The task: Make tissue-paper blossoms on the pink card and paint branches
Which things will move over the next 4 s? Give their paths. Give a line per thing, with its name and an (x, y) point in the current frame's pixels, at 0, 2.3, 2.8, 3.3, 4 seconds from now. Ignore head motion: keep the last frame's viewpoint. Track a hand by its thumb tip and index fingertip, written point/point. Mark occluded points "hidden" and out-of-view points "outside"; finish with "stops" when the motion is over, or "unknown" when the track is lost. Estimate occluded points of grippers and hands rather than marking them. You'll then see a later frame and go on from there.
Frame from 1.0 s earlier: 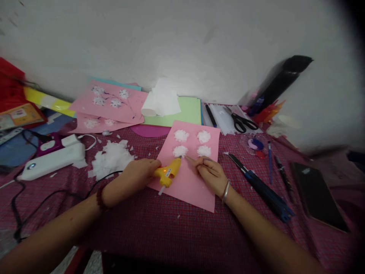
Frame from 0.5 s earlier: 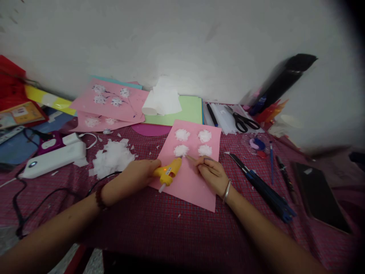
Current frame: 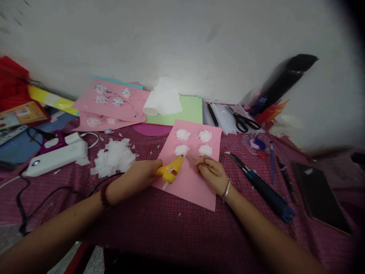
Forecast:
yellow hot glue gun: (171, 169) outside (44, 162) (48, 160) (55, 156)
left hand: (157, 173)/(157, 173) (10, 142)/(4, 140) (46, 172)/(41, 172) unknown

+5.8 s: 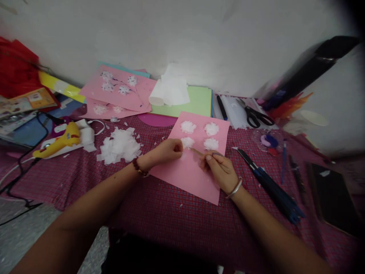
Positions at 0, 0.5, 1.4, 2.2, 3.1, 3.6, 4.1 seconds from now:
small white tissue square: hidden hidden hidden hidden (153, 135) (180, 142) (186, 148)
left hand: (179, 154)/(180, 154) (182, 148)/(183, 148) (179, 140)/(178, 137) (117, 161)/(120, 162) (155, 136)/(150, 135) (178, 142)/(177, 145) (182, 149)/(186, 145)
right hand: (206, 155)/(203, 164) (207, 159)/(205, 171) (201, 156)/(198, 165) (206, 161)/(205, 165) (203, 157)/(201, 167) (203, 153)/(199, 162) (206, 149)/(201, 155)

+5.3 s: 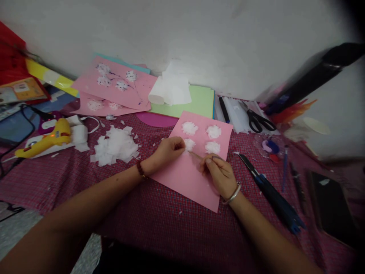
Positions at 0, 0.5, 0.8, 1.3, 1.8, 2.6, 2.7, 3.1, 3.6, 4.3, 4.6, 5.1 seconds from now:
thin wooden stick: (197, 156) (198, 156) (199, 156) (201, 157) (195, 161) (192, 165) (193, 165) (192, 164) (192, 165) (198, 161) (195, 158) (197, 156)
small white tissue square: hidden hidden (176, 154) (183, 157) (179, 156) (180, 158) (180, 158) (180, 158) (181, 159) (186, 155) (187, 151) hidden
small white tissue square: hidden hidden hidden hidden hidden hidden hidden (158, 141) hidden hidden hidden (167, 144)
left hand: (181, 150)/(182, 152) (177, 146)/(179, 142) (175, 151)/(174, 150) (181, 153)/(182, 153) (176, 158)/(183, 149) (172, 153)/(176, 155) (177, 154)/(177, 156) (160, 143)/(158, 141) (180, 156)/(171, 160) (182, 151)/(180, 154) (184, 151)/(182, 154) (169, 137)/(172, 135)
right hand: (206, 159)/(202, 169) (207, 160)/(203, 171) (210, 161)/(205, 169) (213, 162)/(208, 172) (208, 167)/(205, 178) (202, 168)/(200, 178) (202, 168)/(200, 179) (201, 167)/(199, 178) (201, 168)/(199, 180) (209, 165)/(207, 177) (205, 162)/(202, 174) (203, 161)/(200, 171)

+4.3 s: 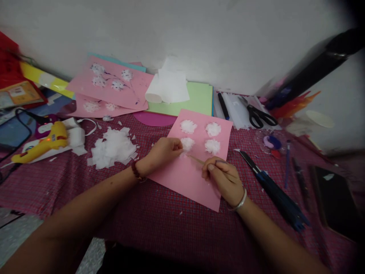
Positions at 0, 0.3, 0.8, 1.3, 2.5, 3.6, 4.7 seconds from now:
small white tissue square: hidden hidden (165, 144) (168, 143) (183, 146) (189, 150) hidden
left hand: (181, 150)/(179, 153) (183, 150)/(181, 153) (167, 136)/(170, 134) (171, 147)/(172, 137) (177, 149)/(183, 143) (183, 149)/(197, 143) (170, 143)/(174, 144)
right hand: (209, 164)/(206, 176) (204, 161)/(202, 173) (202, 160)/(199, 170) (205, 166)/(201, 176) (205, 158)/(202, 168) (210, 164)/(204, 173) (203, 166)/(198, 172)

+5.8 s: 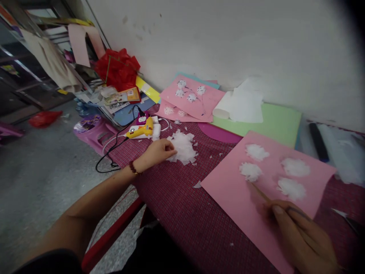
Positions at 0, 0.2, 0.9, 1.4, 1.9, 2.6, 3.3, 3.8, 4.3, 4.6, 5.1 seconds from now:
thin wooden stick: (261, 193) (261, 192) (262, 194) (259, 193) (261, 194) (264, 190) (265, 189) (268, 188) (263, 189) (260, 189) (268, 192)
small white tissue square: hidden hidden hidden hidden (171, 150) (243, 168) (248, 174) (252, 178) (250, 177) (252, 176) (256, 179)
left hand: (174, 150)/(172, 152) (173, 151)/(173, 149) (182, 135)/(178, 139) (177, 148)/(178, 150) (176, 149)/(175, 150) (234, 166)/(235, 167) (236, 152)/(230, 158) (243, 173)/(240, 176) (246, 172)/(241, 178) (247, 173)/(242, 178) (239, 174)/(236, 177)
right hand: (274, 211)/(266, 210) (273, 210)/(268, 210) (272, 209)/(263, 211) (271, 209)/(264, 211) (272, 208)/(264, 211) (275, 205)/(265, 211) (273, 203)/(263, 206) (281, 204)/(269, 208) (275, 208)/(265, 211) (270, 204)/(260, 208) (276, 207)/(265, 209)

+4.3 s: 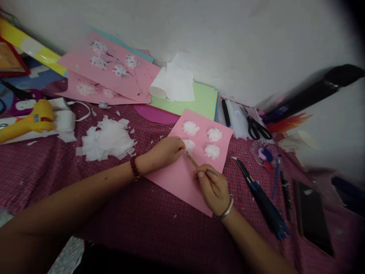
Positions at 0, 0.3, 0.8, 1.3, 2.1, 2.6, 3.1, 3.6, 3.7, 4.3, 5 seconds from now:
thin wooden stick: (193, 161) (191, 161) (196, 162) (201, 167) (195, 162) (193, 167) (194, 167) (192, 161) (191, 159) (193, 159) (197, 164)
left hand: (182, 149)/(180, 156) (183, 150)/(180, 155) (177, 153)/(176, 156) (181, 155)/(180, 160) (179, 156)/(181, 154) (181, 157)/(180, 157) (184, 156)/(181, 159) (182, 151)/(182, 155) (181, 151)/(183, 152) (183, 158)/(181, 157) (180, 151)/(178, 156)
right hand: (201, 173)/(194, 179) (197, 171)/(192, 177) (201, 172)/(195, 177) (207, 176)/(201, 183) (203, 174)/(197, 180) (199, 178)/(195, 184) (200, 179)/(195, 184) (198, 173)/(193, 177) (198, 172)/(192, 176) (198, 169)/(193, 174) (206, 172)/(200, 181)

